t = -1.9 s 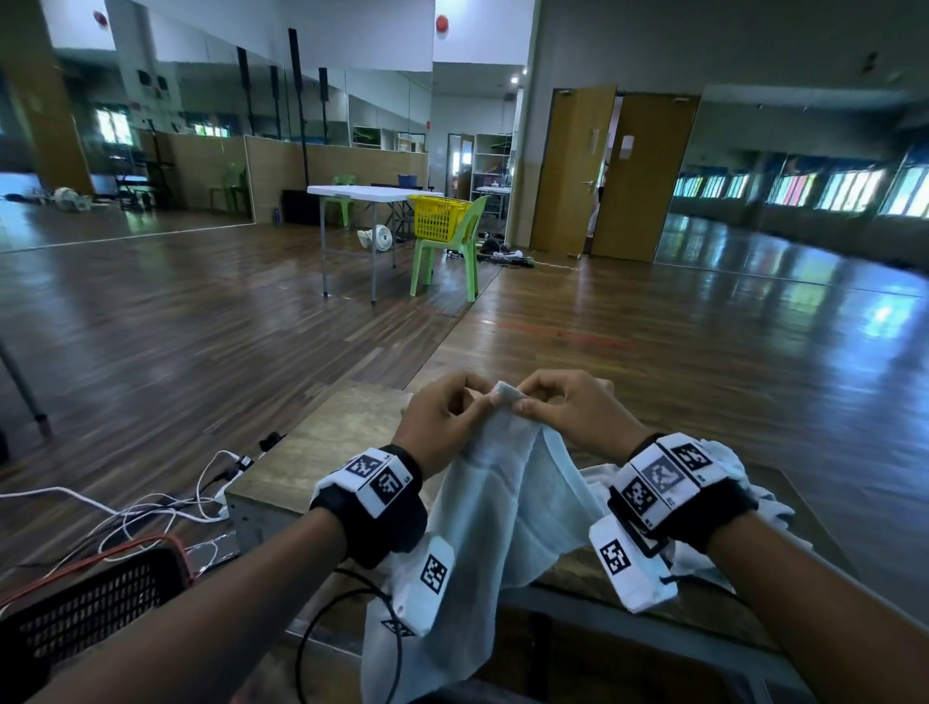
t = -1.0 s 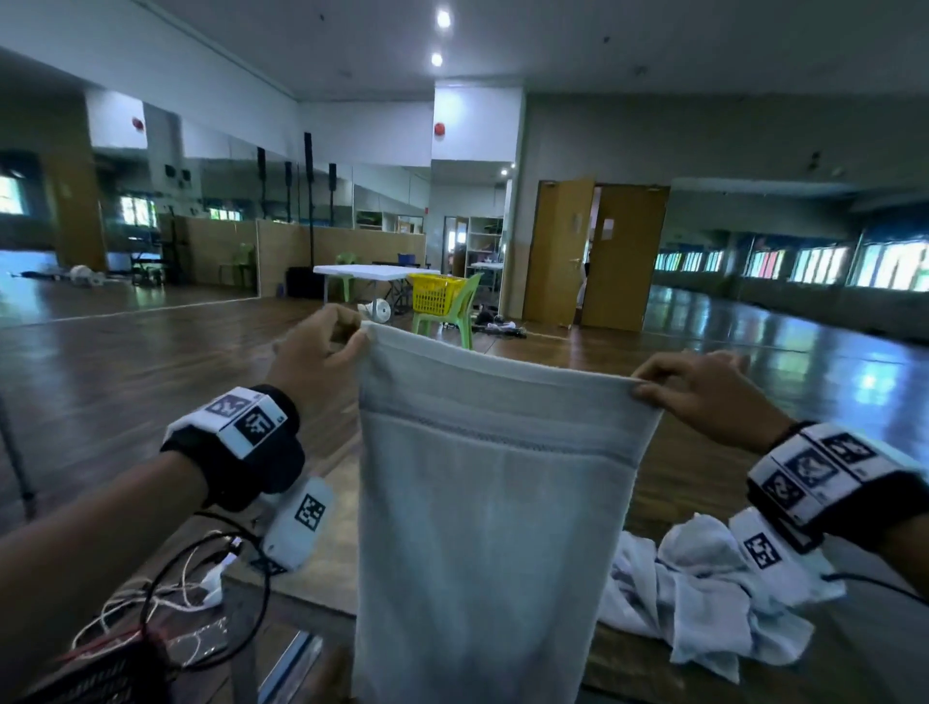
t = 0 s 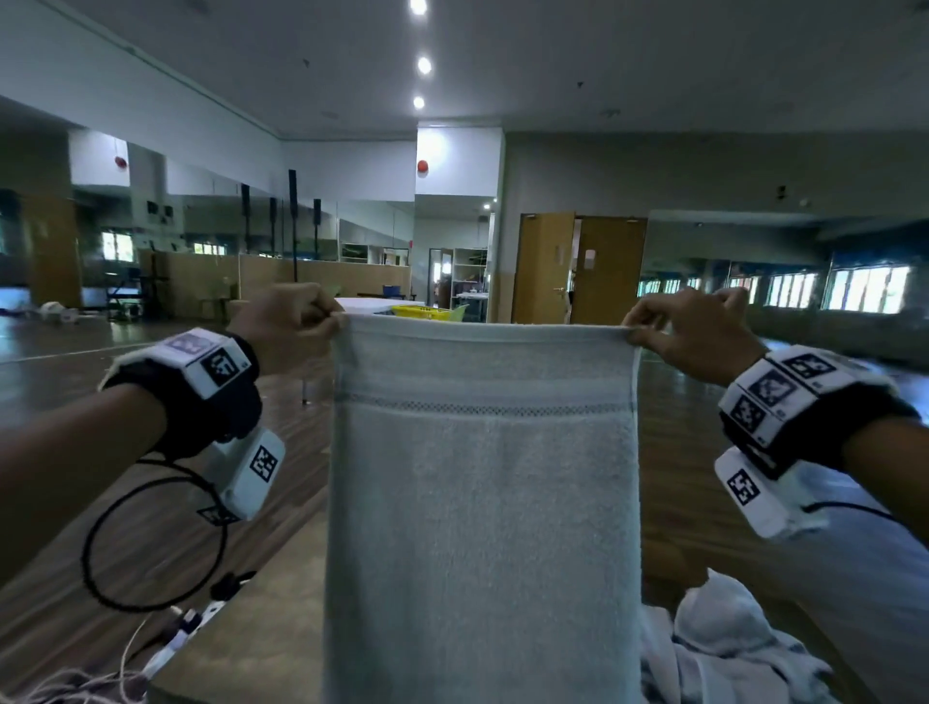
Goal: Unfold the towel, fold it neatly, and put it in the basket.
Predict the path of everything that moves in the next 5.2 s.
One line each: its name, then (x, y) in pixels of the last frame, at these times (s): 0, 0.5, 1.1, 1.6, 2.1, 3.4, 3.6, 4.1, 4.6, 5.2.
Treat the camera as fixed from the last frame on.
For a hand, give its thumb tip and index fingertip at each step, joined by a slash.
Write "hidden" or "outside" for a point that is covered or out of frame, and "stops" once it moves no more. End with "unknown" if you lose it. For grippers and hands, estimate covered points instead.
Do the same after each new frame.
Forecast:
white towel with purple stripe: (483, 559) (485, 595) (480, 702) (480, 695) (480, 684) (484, 681) (482, 679) (480, 685) (484, 667) (489, 599)
left hand: (338, 317)/(335, 315) (368, 405)/(369, 403) outside outside (366, 668)/(367, 671) outside outside outside (374, 659)/(374, 653) (366, 448)/(356, 449)
right hand: (618, 326)/(623, 324) (592, 392)/(590, 397) outside outside (593, 676)/(589, 674) outside outside outside (621, 694)/(614, 677) (644, 470)/(640, 464)

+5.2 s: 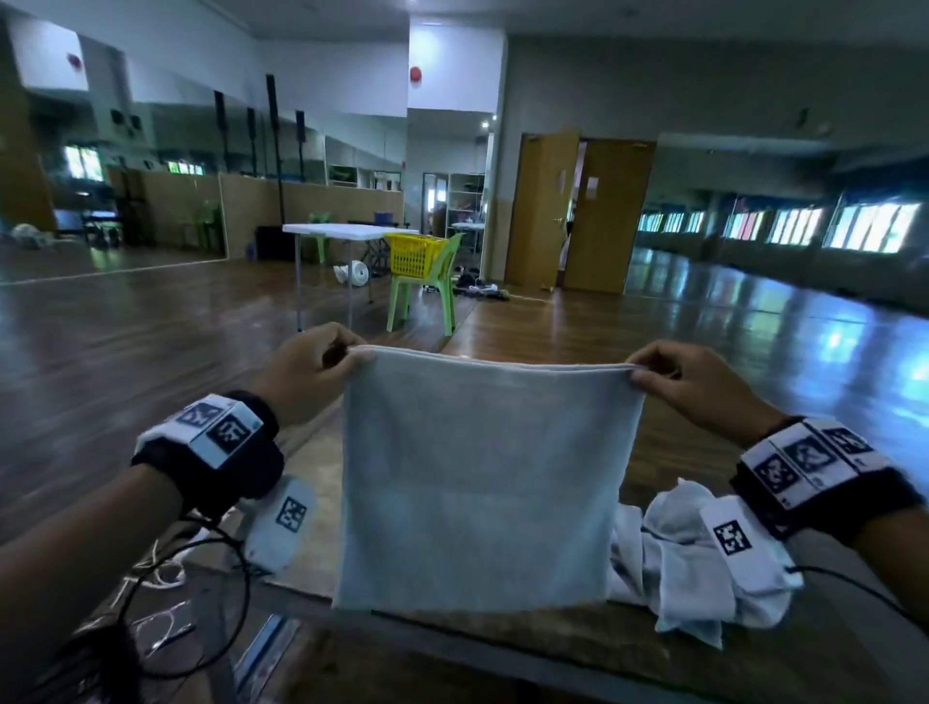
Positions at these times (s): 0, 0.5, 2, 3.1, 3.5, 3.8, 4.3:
white towel with purple stripe: (486, 482) (482, 512) (469, 587) (466, 566) (466, 568) (467, 566) (474, 580)
left hand: (374, 354)/(364, 354) (351, 390)/(350, 387) (366, 597)/(370, 590) (362, 594)/(363, 596) (346, 634)/(362, 597) (363, 606)/(365, 591) (372, 529)/(369, 534)
right hand: (630, 377)/(627, 371) (651, 429)/(654, 422) (590, 625)/(576, 613) (575, 627)/(567, 615) (573, 631)/(563, 612) (575, 610)/(566, 600) (586, 529)/(577, 535)

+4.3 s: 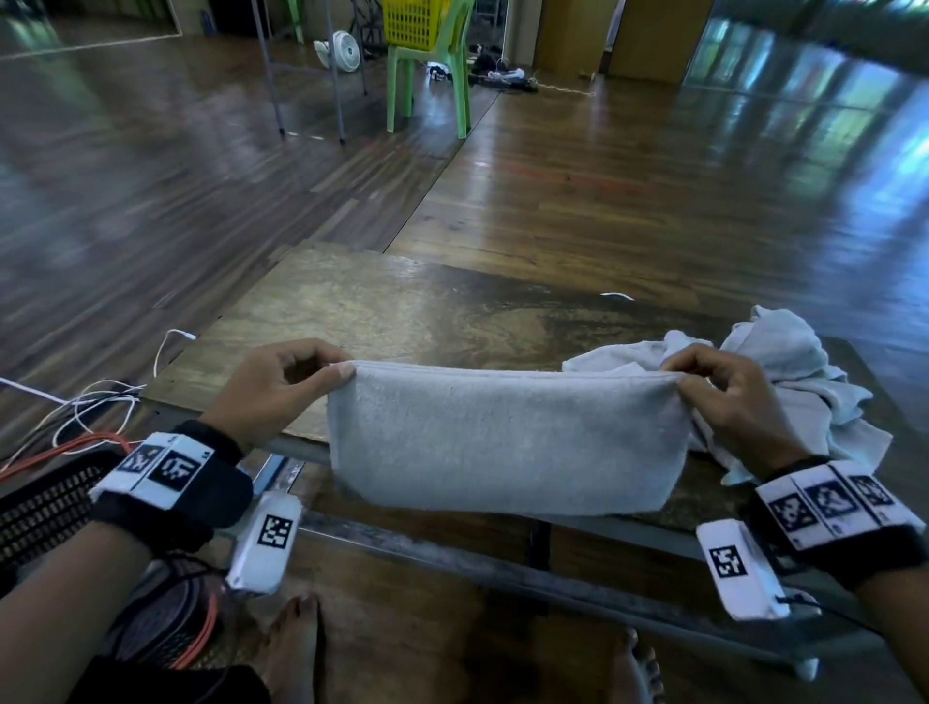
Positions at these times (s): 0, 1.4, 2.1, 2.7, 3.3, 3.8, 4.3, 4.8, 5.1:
white towel with purple stripe: (505, 438) (435, 410) (433, 404) (544, 422) (499, 416) (489, 428) (515, 468) (521, 481) (520, 483)
left hand: (357, 371)/(357, 376) (434, 415)/(429, 405) (507, 500)/(506, 481) (565, 470)/(553, 461) (433, 393)/(417, 415) (426, 399)/(412, 408) (451, 404)/(450, 409) (466, 404)/(470, 406) (479, 417)/(482, 421)
right hand: (675, 376)/(656, 382) (563, 410)/(559, 404) (558, 402)/(561, 405) (693, 398)/(647, 376) (513, 346)/(513, 345) (493, 358)/(497, 355) (540, 408)/(532, 402) (564, 424)/(563, 417) (562, 425)/(558, 421)

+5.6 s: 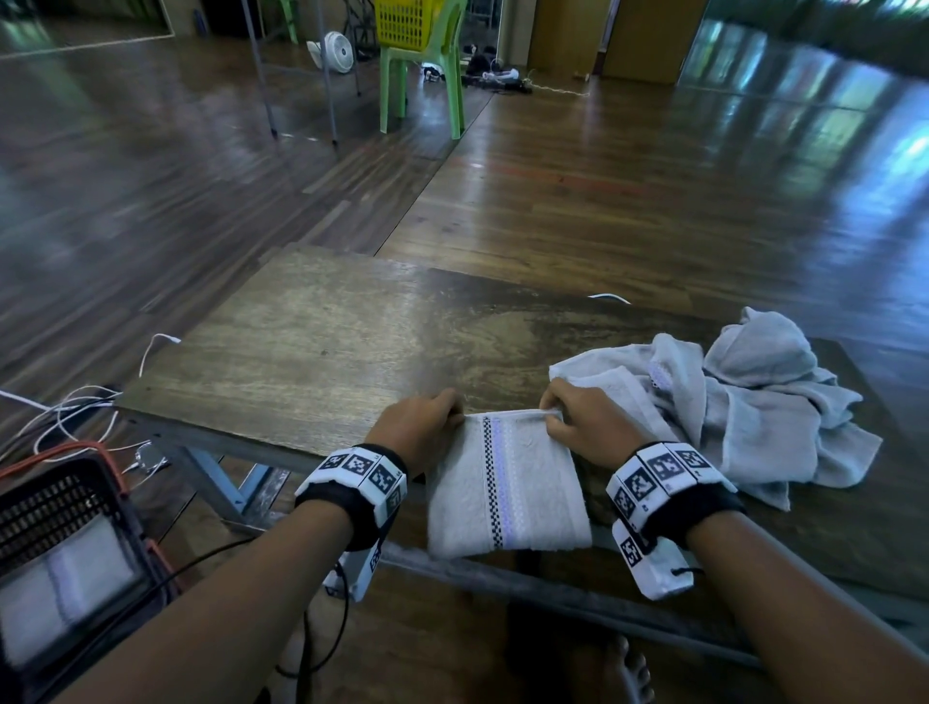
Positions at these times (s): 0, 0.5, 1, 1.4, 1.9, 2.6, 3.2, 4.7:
white towel with purple stripe: (507, 483) (506, 485) (505, 480) (507, 474) (500, 468) (504, 472) (508, 481) outside
left hand: (457, 411)/(452, 412) (463, 418)/(461, 421) (449, 404)/(453, 404) (489, 455)/(477, 416) (467, 430)/(456, 392) (446, 451)/(425, 472) (447, 444)/(451, 447) unknown
right hand: (547, 417)/(547, 414) (544, 422)/(548, 420) (542, 421)/(538, 425) (530, 440)/(526, 412) (525, 436)/(534, 397) (546, 448)/(563, 476) (568, 463)/(562, 467) outside

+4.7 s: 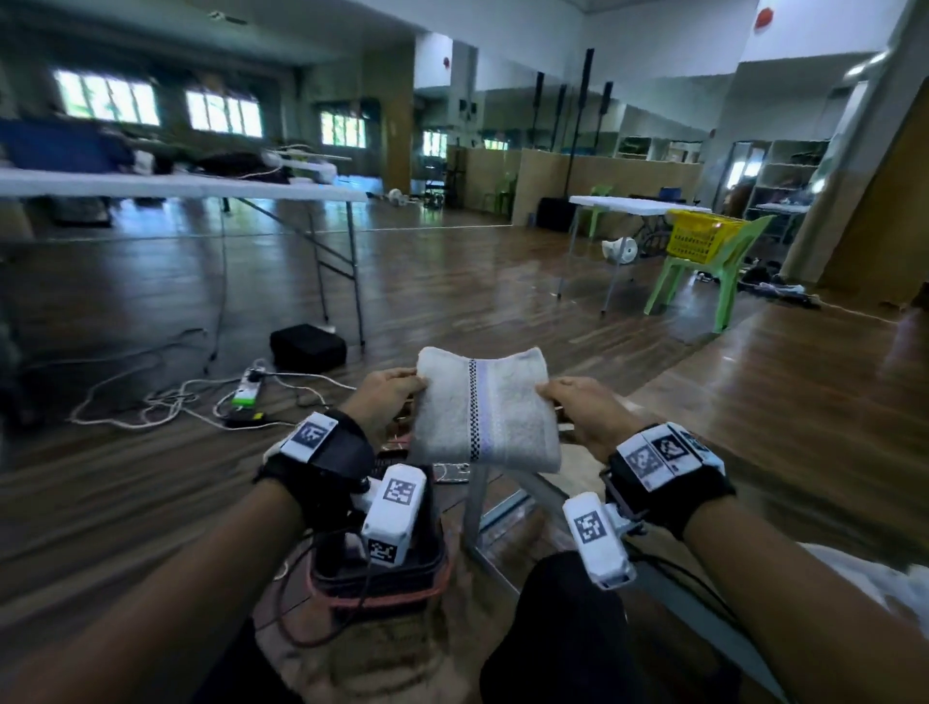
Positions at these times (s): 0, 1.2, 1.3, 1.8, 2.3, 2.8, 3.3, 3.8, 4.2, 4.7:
white towel with purple stripe: (483, 409) (378, 511) (380, 508) (379, 508) (378, 507) (380, 516) (378, 512) (385, 506) (385, 506) hidden
left hand: (431, 379)/(439, 374) (346, 506)/(353, 507) (349, 502)/(355, 503) (350, 503)/(351, 500) (363, 499)/(353, 486) (371, 511)/(363, 495) (371, 514)/(362, 506) (375, 453)/(361, 465) (423, 355)/(411, 362) (586, 386)/(568, 388)
right hand: (540, 386)/(530, 395) (404, 498)/(403, 503) (405, 497)/(404, 500) (404, 496)/(403, 499) (386, 502)/(392, 485) (388, 512)/(396, 491) (387, 513)/(393, 500) (407, 467)/(421, 472) (484, 382)/(491, 382) (680, 436)/(687, 437)

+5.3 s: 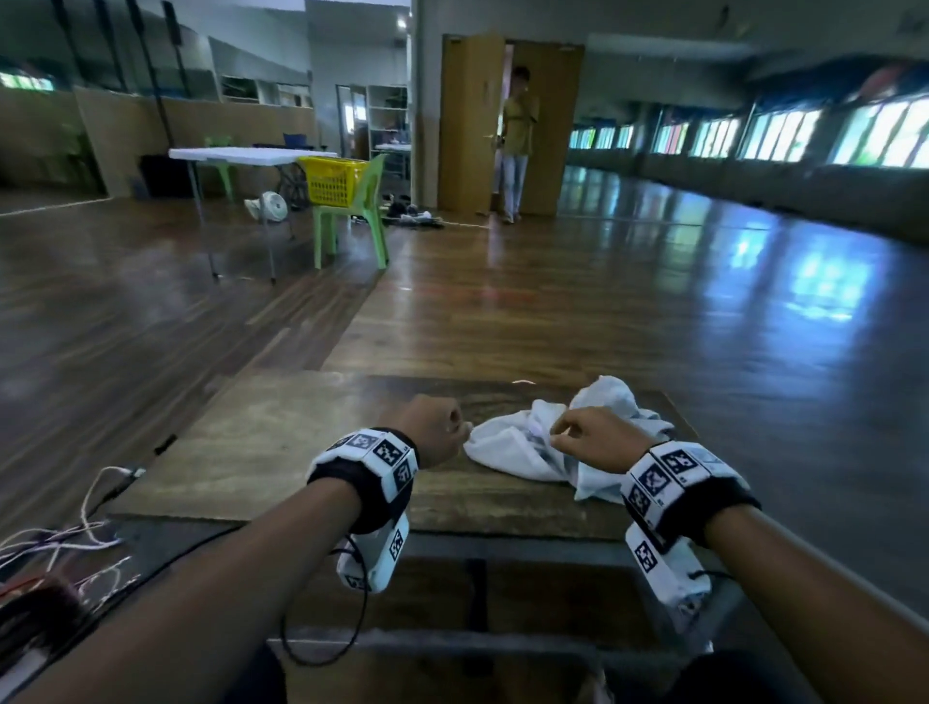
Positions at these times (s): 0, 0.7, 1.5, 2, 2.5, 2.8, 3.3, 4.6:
white towel with purple stripe: (525, 443) (541, 434) (522, 429) (487, 399) (449, 416) (475, 430) (463, 415) (448, 449)
left hand: (469, 422)/(453, 428) (520, 460)/(530, 456) (520, 377)/(516, 378) (426, 310)/(421, 313) (427, 341)/(415, 309) (473, 332)/(467, 340) (440, 329)/(433, 333) (449, 360)/(444, 348)
right hand: (549, 437)/(550, 445) (546, 471)/(547, 470) (538, 385)/(536, 387) (532, 350)/(531, 356) (500, 315)/(501, 314) (487, 323)/(492, 326) (484, 332)/(487, 341) (468, 339)/(471, 346)

